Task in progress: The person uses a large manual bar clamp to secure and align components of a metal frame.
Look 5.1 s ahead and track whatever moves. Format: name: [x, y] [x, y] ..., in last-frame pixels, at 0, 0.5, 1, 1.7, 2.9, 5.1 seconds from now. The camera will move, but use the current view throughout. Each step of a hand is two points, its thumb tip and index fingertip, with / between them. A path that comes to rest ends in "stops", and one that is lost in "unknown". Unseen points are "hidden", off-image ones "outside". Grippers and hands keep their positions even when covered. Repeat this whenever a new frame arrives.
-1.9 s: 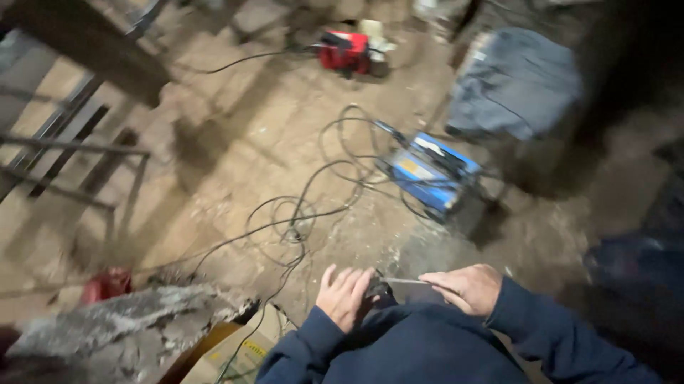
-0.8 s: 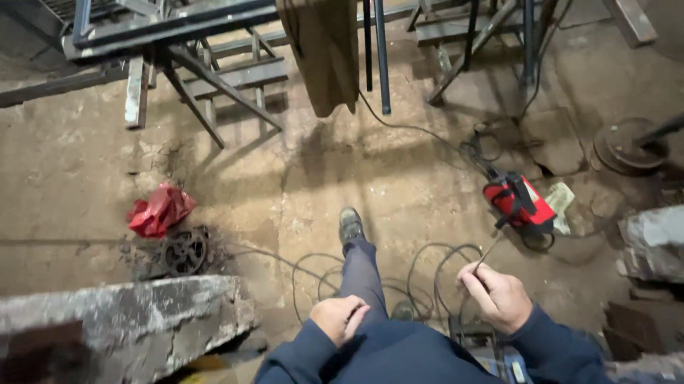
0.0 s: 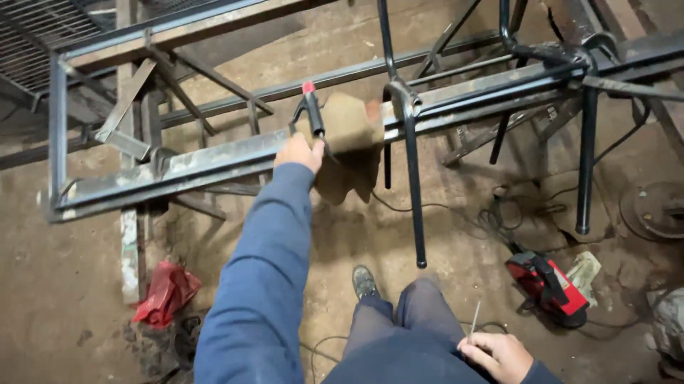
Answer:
thin welding electrode rod: [473, 325] [506, 247] [500, 181] [467, 256] [488, 223] hidden
red and black electrode holder: [312, 107] [308, 102] [361, 227] [382, 286] [418, 256] hidden
left hand: [322, 146]/[304, 145] [315, 117]/[298, 118] [365, 244]/[346, 214] [349, 272]/[351, 249] [393, 257]/[387, 221] [505, 281]/[501, 276]
right hand: [466, 351]/[462, 348] [500, 259]/[495, 259] [491, 190]/[477, 190] [465, 263]/[451, 263] [494, 235]/[465, 237] outside

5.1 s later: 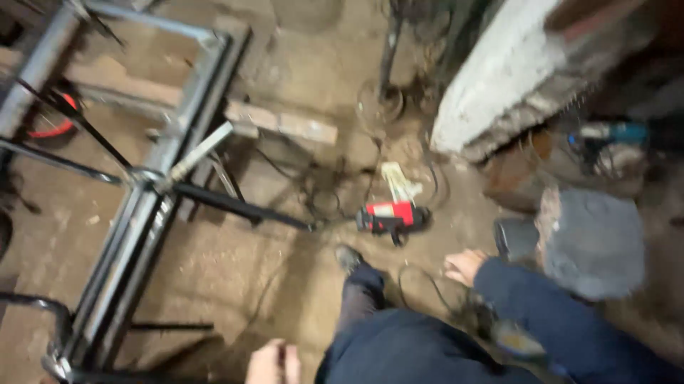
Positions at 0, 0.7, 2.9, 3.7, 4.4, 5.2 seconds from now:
long rusty bar clamp: hidden hidden outside outside [502, 24] outside
left hand: [289, 344]/[284, 344] [263, 194]/[286, 178] outside outside [523, 14]/[528, 13] outside
right hand: [450, 276]/[453, 270] [506, 207]/[508, 198] [342, 80]/[349, 87] [257, 36]/[261, 50] outside outside

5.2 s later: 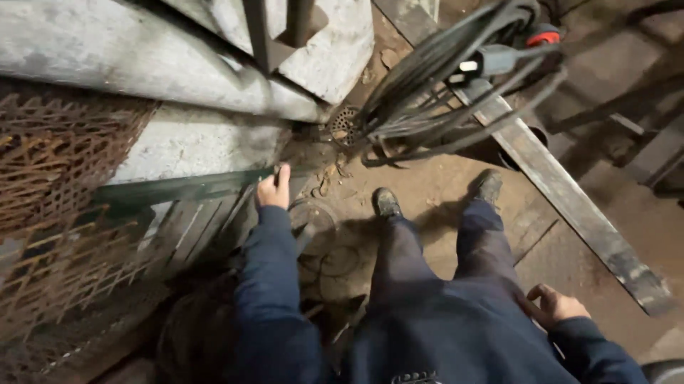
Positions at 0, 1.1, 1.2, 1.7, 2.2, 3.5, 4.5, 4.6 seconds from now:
long rusty bar clamp: [294, 173] [476, 228] [493, 228] [572, 150] outside hidden hidden hidden
left hand: [289, 165]/[282, 178] [462, 250]/[449, 244] [480, 232]/[471, 232] [566, 153]/[565, 147] outside unknown
right hand: [520, 300]/[533, 302] [633, 255]/[646, 252] [649, 237]/[661, 229] outside outside outside unknown

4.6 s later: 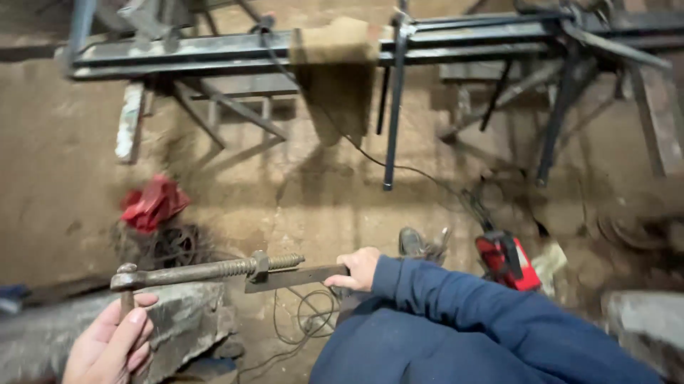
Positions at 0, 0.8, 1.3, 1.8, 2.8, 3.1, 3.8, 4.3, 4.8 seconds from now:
long rusty bar clamp: [315, 274] [422, 201] [407, 161] [442, 142] [453, 141] [447, 144] [483, 134] [496, 131] [479, 122]
left hand: [142, 320]/[154, 305] [378, 220]/[375, 209] [359, 180]/[351, 167] [400, 164]/[389, 153] [419, 158]/[407, 141] [420, 148]/[415, 137] [385, 122]/[349, 76] [413, 149]/[382, 133] [403, 143]/[373, 137]
right hand: [328, 285]/[343, 273] [388, 215]/[413, 209] [524, 154]/[507, 154] [513, 131]/[499, 128] [441, 137]/[427, 142] [448, 145]/[434, 145] [481, 143]/[470, 133] [458, 154]/[447, 142] [455, 128]/[441, 121]

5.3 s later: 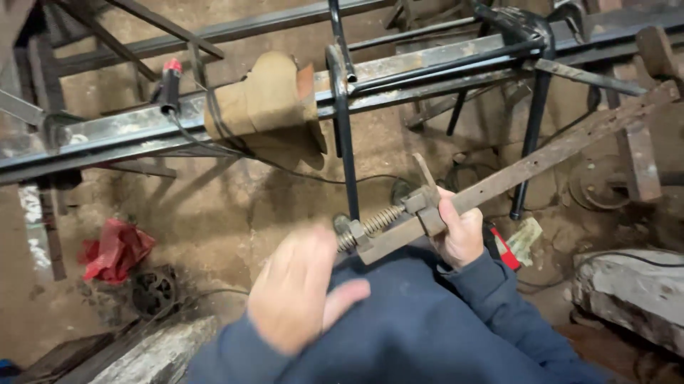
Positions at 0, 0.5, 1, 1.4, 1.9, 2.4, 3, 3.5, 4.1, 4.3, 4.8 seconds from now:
long rusty bar clamp: [460, 203] [476, 186] [471, 193] [470, 210] [474, 208] [466, 238] [459, 241] [461, 215] [429, 208] [439, 211] [384, 191]
left hand: [367, 286]/[330, 234] [263, 316]/[249, 312] [405, 207]/[416, 185] [410, 225]/[414, 204] [256, 287]/[219, 241] [226, 226]/[227, 223] [253, 294]/[212, 276] [215, 256]/[243, 265] [373, 226]/[378, 214] [366, 229]/[378, 215] [339, 193]/[356, 189]
right hand: [444, 200]/[425, 184] [436, 193]/[427, 162] [472, 173]/[427, 200] [446, 200]/[427, 214] [485, 192]/[474, 199] [457, 230]/[447, 239] [459, 238]/[452, 244] [445, 208]/[437, 215] [429, 194]/[423, 201] [428, 207]/[419, 213] [462, 178]/[446, 169]

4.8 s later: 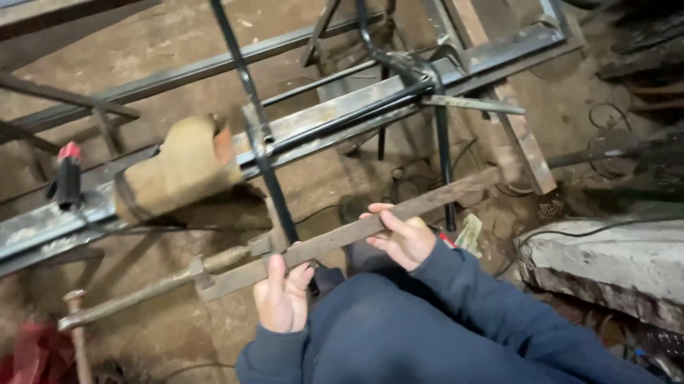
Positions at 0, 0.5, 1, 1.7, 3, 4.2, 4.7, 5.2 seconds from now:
long rusty bar clamp: [321, 245] [354, 184] [309, 176] [312, 197] [305, 181] [319, 178] [332, 193] [345, 247]
silver locking pliers: [473, 105] [473, 105] [485, 162] [509, 186] [513, 160] [513, 160] hidden hidden
left hand: [275, 259]/[292, 250] [257, 218]/[269, 200] [225, 226]/[231, 199] [237, 223]/[244, 202] [249, 206]/[262, 208] [244, 199]/[254, 192] [109, 315]/[51, 326] [168, 267]/[177, 270]
right hand: [390, 217]/[375, 209] [462, 122]/[474, 87] [476, 184]/[483, 178] [501, 178]/[491, 191] [405, 132]/[391, 130] [346, 179]/[342, 162] [386, 189]/[373, 173] [400, 221]/[392, 208]

